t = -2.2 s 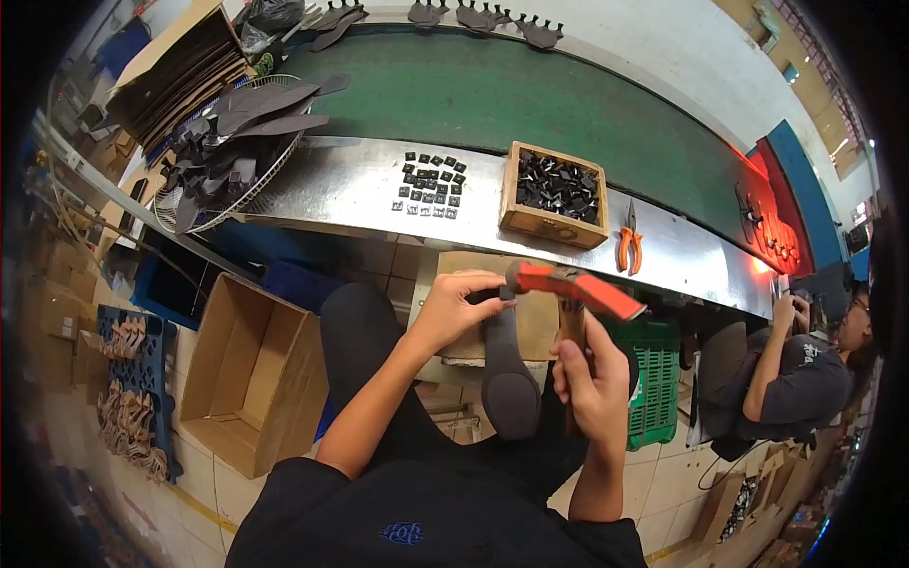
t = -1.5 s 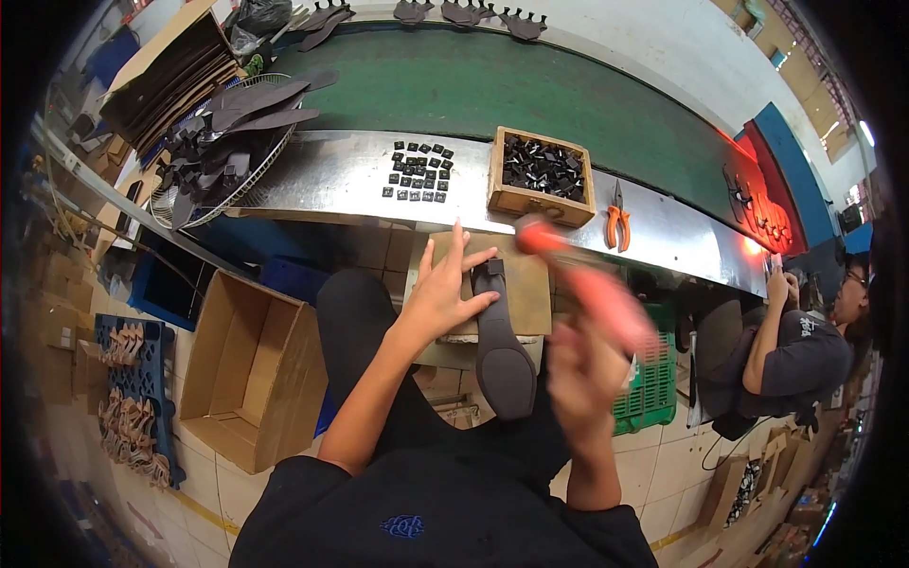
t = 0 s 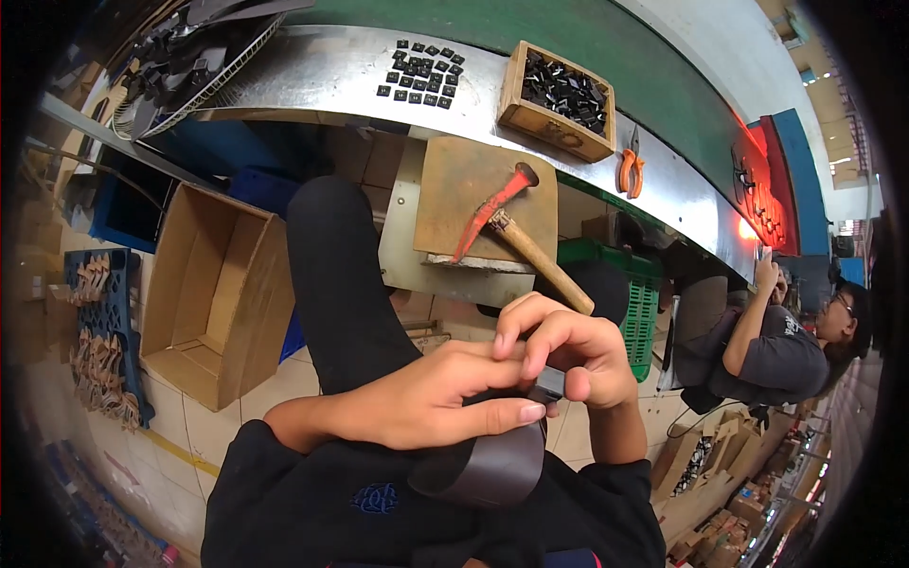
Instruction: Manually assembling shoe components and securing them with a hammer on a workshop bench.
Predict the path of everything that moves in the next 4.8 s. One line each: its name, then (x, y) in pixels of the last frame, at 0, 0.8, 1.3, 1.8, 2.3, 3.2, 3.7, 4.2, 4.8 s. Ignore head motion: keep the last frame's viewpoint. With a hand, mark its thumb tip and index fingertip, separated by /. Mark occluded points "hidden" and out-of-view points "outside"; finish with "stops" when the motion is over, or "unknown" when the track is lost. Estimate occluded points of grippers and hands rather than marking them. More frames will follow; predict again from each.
dark heeled shoe sole: (500, 454) (506, 454) (518, 433) (512, 429) (514, 427) (503, 463) (502, 450) (511, 448) (497, 417)
left hand: (533, 415)/(550, 394) (531, 418)/(539, 399) (528, 389)/(517, 385) (521, 385)/(509, 391) (516, 389)/(510, 373) (518, 437)/(528, 411) (534, 414)/(547, 399) (537, 402)/(542, 384) (527, 366)/(535, 388)
right hand: (575, 401)/(519, 372) (543, 411)/(511, 367) (544, 362)/(510, 336) (539, 373)/(503, 328) (533, 368)/(502, 330) (565, 428)/(516, 380) (562, 405)/(532, 369) (543, 388)/(529, 356) (543, 346)/(513, 322)

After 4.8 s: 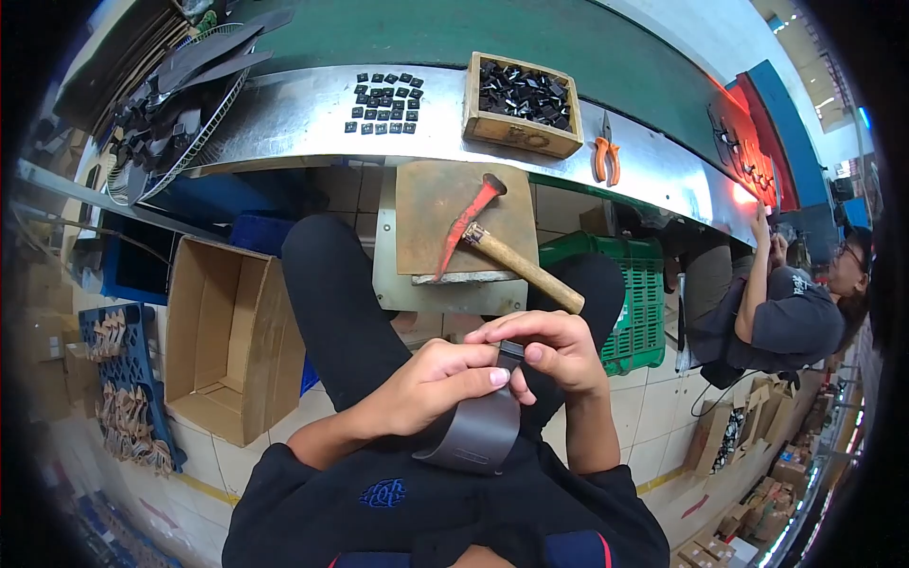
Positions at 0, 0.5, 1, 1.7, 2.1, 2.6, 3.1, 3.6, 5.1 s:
red-headed hammer with wooden handle: (491, 246) (491, 246) (491, 246) (491, 246) (491, 246) (491, 246) (491, 246) (491, 246) (693, 239)
dark heeled shoe sole: (483, 423) (400, 271) (179, 64) hidden hidden hidden hidden hidden hidden
small black heel tip with pin: hidden hidden hidden hidden hidden (553, 111) (616, 118) (515, 107) (681, 210)
left hand: (503, 372)/(520, 391) (318, 184)/(342, 180) (145, 91)/(133, 94) (338, 195)/(341, 188) (341, 194)/(343, 185) (338, 191)/(341, 183) (462, 137)/(467, 112) (505, 106)/(509, 76) (669, 156)/(665, 147)
right hand: (519, 351)/(488, 331) (597, 298)/(570, 280) (641, 296)/(627, 283) (603, 133)/(605, 134) (537, 121)/(541, 112) (561, 118)/(559, 112) (616, 122)/(633, 108) (524, 154)/(530, 135) (683, 220)/(680, 215)

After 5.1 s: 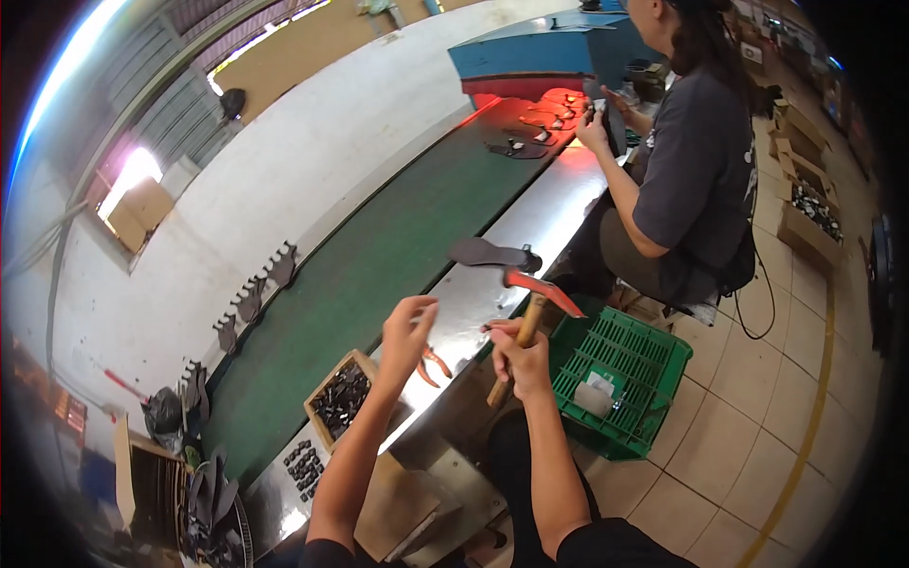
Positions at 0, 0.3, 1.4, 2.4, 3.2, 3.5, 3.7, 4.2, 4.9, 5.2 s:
red-headed hammer with wooden handle: (531, 315) (597, 324) (557, 319) (361, 476) (364, 485) (363, 501) (364, 492) (374, 500) (365, 490) (379, 522)
dark heeled shoe sole: (491, 254) (476, 254) (336, 508) (431, 522) (429, 525) (431, 525) (430, 525) (436, 519) outside outside
small black heel tip with pin: (486, 328) (568, 307) (514, 311) hidden (364, 485) (364, 487) (363, 486) (367, 481) (388, 545) outside
left hand: (435, 309)/(431, 301) (520, 258)/(500, 245) (270, 456)/(263, 432) (373, 492)/(362, 479) (370, 494)/(363, 479) (369, 494)/(365, 481) (370, 495)/(361, 478) (385, 500)/(327, 472) (393, 558)/(392, 547) outside
right hand: (495, 332)/(493, 329) (577, 310)/(570, 305) (520, 315)/(519, 315) (363, 490)/(353, 482) (369, 513)/(362, 494) (367, 521)/(362, 504) (367, 517)/(356, 495) (369, 536)/(339, 507) (377, 510)/(348, 492) (400, 540)/(371, 531)

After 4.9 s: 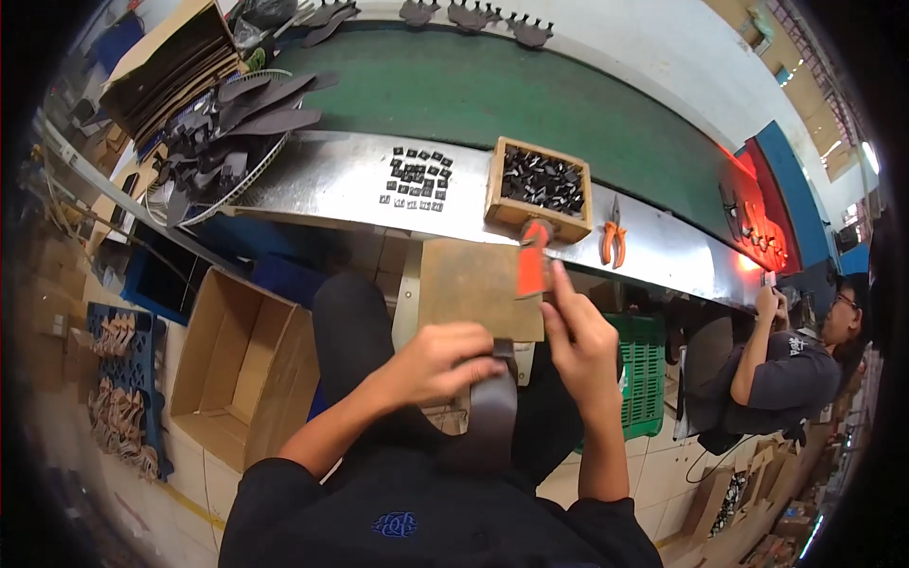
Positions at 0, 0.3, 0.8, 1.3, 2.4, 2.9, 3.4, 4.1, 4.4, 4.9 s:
red-headed hammer with wooden handle: (544, 281) (494, 311) stops
dark heeled shoe sole: (490, 415) (474, 466) (467, 508) (471, 512) (485, 490) (487, 473) (613, 484) (634, 525) (624, 537) (603, 535)
small black heel tip with pin: (503, 348) (496, 401) (525, 462) (530, 465) (515, 428) (510, 415) (672, 381) (681, 437) (675, 454) (662, 446)
left hand: (496, 366)/(499, 351) (489, 430)/(497, 429) (502, 485)/(519, 480) (500, 497)/(504, 495) (517, 450)/(525, 479) (518, 435)/(521, 458) (665, 405)/(653, 421) (671, 462)/(653, 487) (671, 479)/(650, 507) (656, 475)/(638, 506)
right hand: (548, 312)/(555, 273) (508, 351)/(498, 318) (527, 477)/(513, 451) (533, 487)/(518, 453) (542, 427)/(489, 433) (520, 408)/(486, 415) (713, 384)/(630, 361) (737, 440)/(655, 433) (699, 479)/(652, 441) (687, 474)/(639, 436)

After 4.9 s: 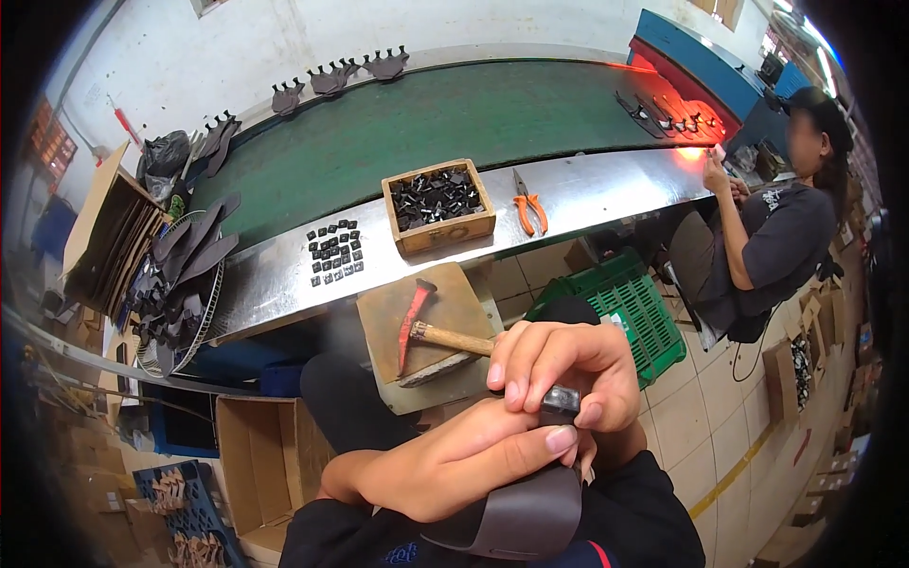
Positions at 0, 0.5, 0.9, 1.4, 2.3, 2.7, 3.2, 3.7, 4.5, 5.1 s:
red-headed hammer with wooden handle: (435, 335) (435, 335) (435, 335) (435, 335) (435, 335) (435, 332) (503, 263) (492, 282) (470, 307) (437, 327)
dark heeled shoe sole: (525, 508) (523, 512) (520, 510) (512, 497) (514, 484) (492, 464) (431, 414) (451, 370) (455, 368) (451, 473)
small black heel tip with pin: (561, 400) (558, 420) (552, 416) (542, 398) (529, 379) (494, 353) (391, 296) (427, 295) (432, 297) (428, 398)
left hand: (565, 432)/(584, 466) (557, 452)/(585, 459) (552, 451)/(582, 443) (542, 433)/(567, 450) (530, 404)/(559, 437) (495, 376)/(524, 411) (399, 311)/(421, 318) (433, 319)/(422, 292) (438, 328)/(428, 293) (429, 422)/(432, 436)
right hand: (593, 422)/(525, 400) (595, 424)/(529, 425) (584, 426)/(514, 424) (574, 405)/(508, 406) (565, 379)/(492, 390) (468, 356)/(468, 335) (498, 305)/(496, 296) (495, 339)/(486, 316) (488, 338)/(490, 324) (468, 338)/(455, 312)

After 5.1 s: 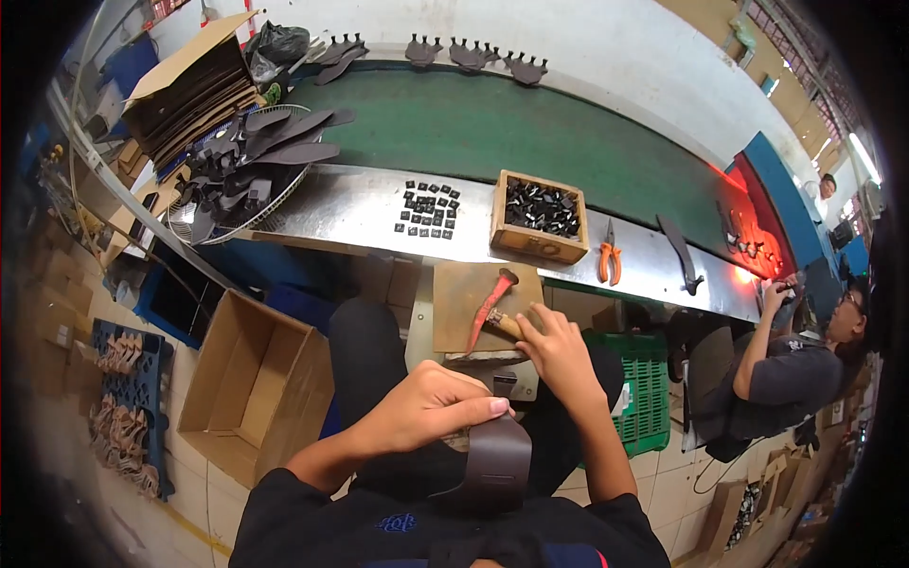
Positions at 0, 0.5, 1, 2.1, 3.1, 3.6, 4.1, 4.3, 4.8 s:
red-headed hammer with wooden handle: (504, 322) (521, 329) (521, 329) (521, 329) (501, 323) (611, 416) (592, 404) (587, 394) (588, 393)
dark heeled shoe sole: (496, 457) (427, 313) (242, 70) hidden hidden hidden hidden hidden hidden
dark heeled shoe sole: (679, 251) (679, 251) (679, 251) (679, 251) (418, 308) (488, 324) (500, 318) stops
small black heel tip with pin: (504, 381) (369, 216) hidden hidden hidden hidden hidden hidden hidden
left hand: (502, 402)/(486, 418) (379, 235)/(391, 236) (183, 61)/(186, 84) (371, 184)/(382, 168) (412, 275)/(341, 172) (497, 246)/(484, 217) (515, 214)/(516, 213) (512, 218)/(513, 219) (526, 205)/(524, 198)
right hand: (522, 345)/(522, 317) (613, 337)/(609, 329) (616, 351)/(610, 347) (670, 289)/(689, 286) (522, 349)/(544, 330) (593, 403)/(581, 413) (589, 405)/(572, 417) (580, 395)/(565, 408) (576, 393)/(560, 401)

